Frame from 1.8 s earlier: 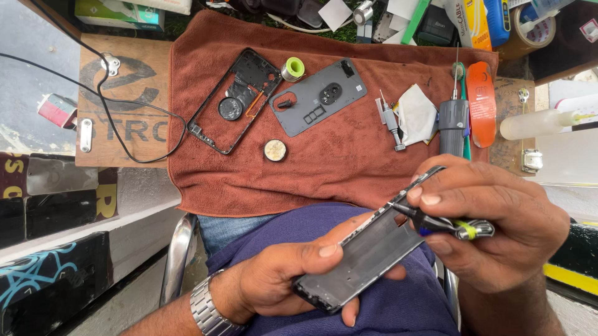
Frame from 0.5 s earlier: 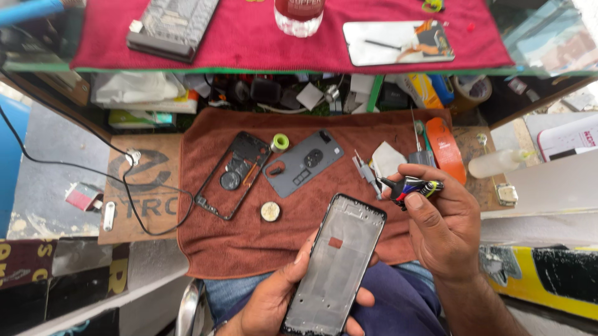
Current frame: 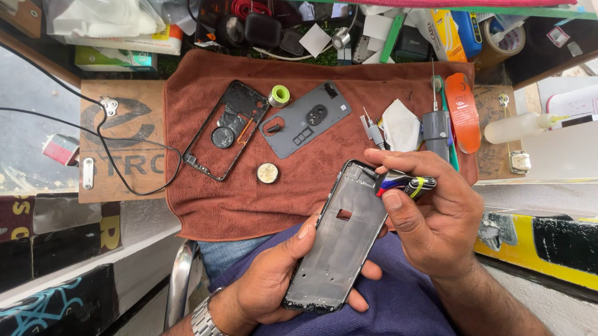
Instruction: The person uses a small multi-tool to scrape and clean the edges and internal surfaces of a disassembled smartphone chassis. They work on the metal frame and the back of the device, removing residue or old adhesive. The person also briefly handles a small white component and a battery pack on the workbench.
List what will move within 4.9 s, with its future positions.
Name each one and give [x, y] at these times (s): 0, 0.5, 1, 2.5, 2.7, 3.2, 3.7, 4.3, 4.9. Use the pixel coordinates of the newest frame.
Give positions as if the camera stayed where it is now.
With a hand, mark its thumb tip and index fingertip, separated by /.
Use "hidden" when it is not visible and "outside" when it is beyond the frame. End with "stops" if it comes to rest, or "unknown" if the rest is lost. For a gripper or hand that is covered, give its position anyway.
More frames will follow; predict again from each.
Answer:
black glue tube with yellow-green band: [404, 184] [398, 180] [393, 179] [392, 184] stops
left hand: [305, 220]/[361, 219] [308, 221]/[358, 214] [306, 220]/[358, 214] [308, 222]/[359, 209] stops
right hand: [390, 189]/[389, 162] [385, 189]/[390, 156] [381, 190]/[394, 165] [378, 194]/[392, 166] stops

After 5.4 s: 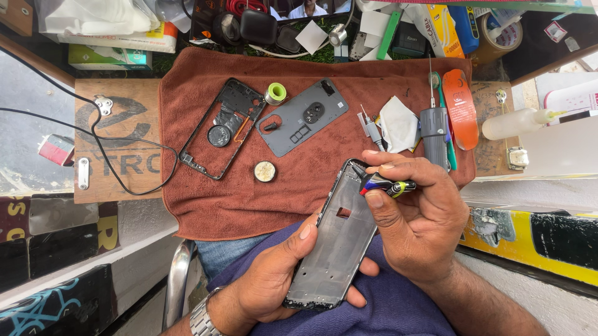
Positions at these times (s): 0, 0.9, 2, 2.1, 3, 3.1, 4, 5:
grey metal phone chassis: [335, 235] [338, 233] [340, 226] [339, 223] [340, 210] [341, 202] [344, 236] [339, 236]
black glue tube with yellow-green band: [387, 185] [392, 180] [402, 185] [402, 181] [423, 179] [415, 185] [458, 160] [405, 187]
left hand: [306, 219]/[357, 206] [304, 221]/[349, 208] [301, 219]/[343, 196] [300, 216]/[341, 197] [320, 190]/[354, 185] [320, 183]/[353, 179] [307, 220]/[358, 215] [309, 225]/[359, 208]
right hand: [372, 195]/[388, 169] [377, 192]/[394, 163] [391, 193]/[401, 177] [393, 191]/[404, 174] [420, 192]/[438, 177] [425, 205]/[430, 186] [466, 173]/[474, 139] [397, 192]/[392, 164]

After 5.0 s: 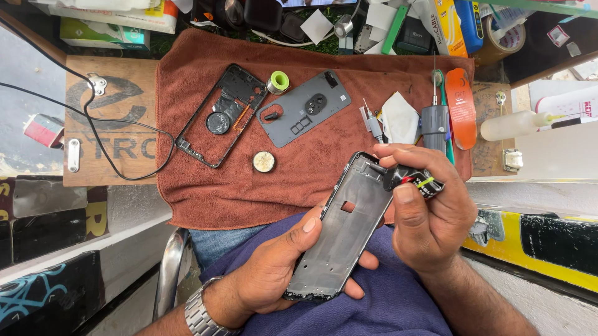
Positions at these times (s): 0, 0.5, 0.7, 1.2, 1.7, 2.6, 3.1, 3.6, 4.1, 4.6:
black glue tube with yellow-green band: [411, 180] [400, 176] [402, 176] [398, 175] [399, 176] [396, 177] [395, 175] [395, 175] [394, 177] [390, 179]
right hand: [404, 185]/[398, 156] [382, 185]/[412, 160] [383, 183]/[403, 151] [375, 182]/[392, 159] [376, 183]/[393, 157] [374, 182]/[392, 161] [373, 181]/[390, 160] [373, 180]/[392, 161] [374, 182]/[392, 163] [371, 183]/[387, 158]

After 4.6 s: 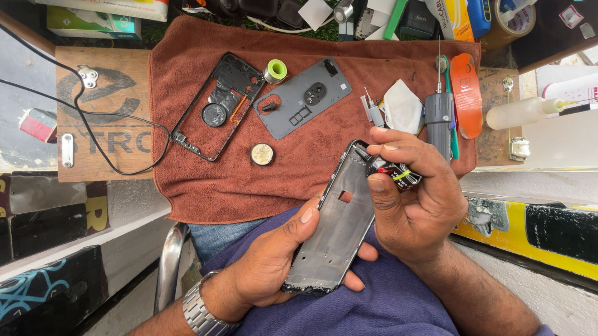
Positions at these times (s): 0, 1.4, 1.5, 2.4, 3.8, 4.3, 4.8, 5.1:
black glue tube with yellow-green band: [393, 171] [389, 172] [390, 172] [386, 177] [375, 186] [372, 190] [369, 193] [366, 195]
left hand: [306, 205]/[357, 196] [306, 200]/[356, 195] [307, 200]/[356, 195] [306, 200]/[355, 195] [304, 196]/[354, 189] [306, 198]/[355, 189] [298, 190]/[357, 189] [286, 184]/[355, 187]
right hand: [373, 175]/[390, 150] [371, 178]/[386, 152] [372, 178]/[385, 152] [367, 183]/[380, 157] [357, 192]/[370, 167] [355, 199]/[365, 174] [351, 204]/[364, 181] [350, 206]/[360, 183]

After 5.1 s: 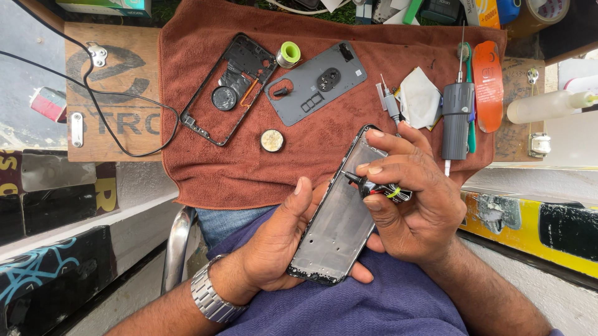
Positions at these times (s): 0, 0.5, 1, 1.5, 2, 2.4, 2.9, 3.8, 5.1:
grey metal phone chassis: [342, 205] [341, 204] [341, 202] [342, 202] [344, 200] [342, 200] [340, 199] [344, 198] [323, 184]
black glue tube with yellow-green band: [381, 189] [382, 187] [376, 188] [370, 195] [370, 196] [366, 199] [361, 203] [359, 212] [321, 232]
left hand: [297, 174]/[369, 180] [294, 172]/[365, 176] [295, 173]/[365, 175] [291, 170]/[364, 172] [292, 168]/[366, 170] [290, 167]/[365, 171] [288, 164]/[364, 167] [290, 163]/[366, 169] [262, 146]/[340, 150]
right hand: [364, 199]/[375, 175] [364, 196]/[375, 174] [357, 198]/[369, 176] [351, 206]/[362, 184] [351, 207]/[362, 185] [347, 208]/[359, 189] [344, 212]/[353, 193] [343, 223]/[348, 201] [312, 244]/[301, 217]

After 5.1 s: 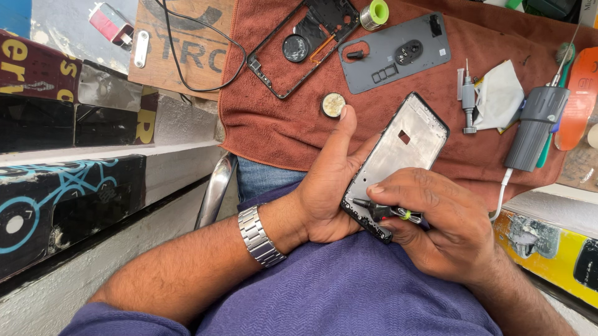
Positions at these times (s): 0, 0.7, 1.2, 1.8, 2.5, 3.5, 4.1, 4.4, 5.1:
black glue tube with yellow-green band: [392, 212] [387, 216] [387, 212] [389, 210] [392, 207] [397, 201] [403, 193] [402, 193] [404, 189]
right hand: [377, 221]/[376, 191] [370, 223]/[371, 196] [372, 219]/[374, 191] [374, 217]/[376, 190] [375, 215]/[378, 186] [381, 209]/[385, 181] [387, 204]/[392, 175] [388, 200]/[394, 174] [390, 198]/[399, 170]

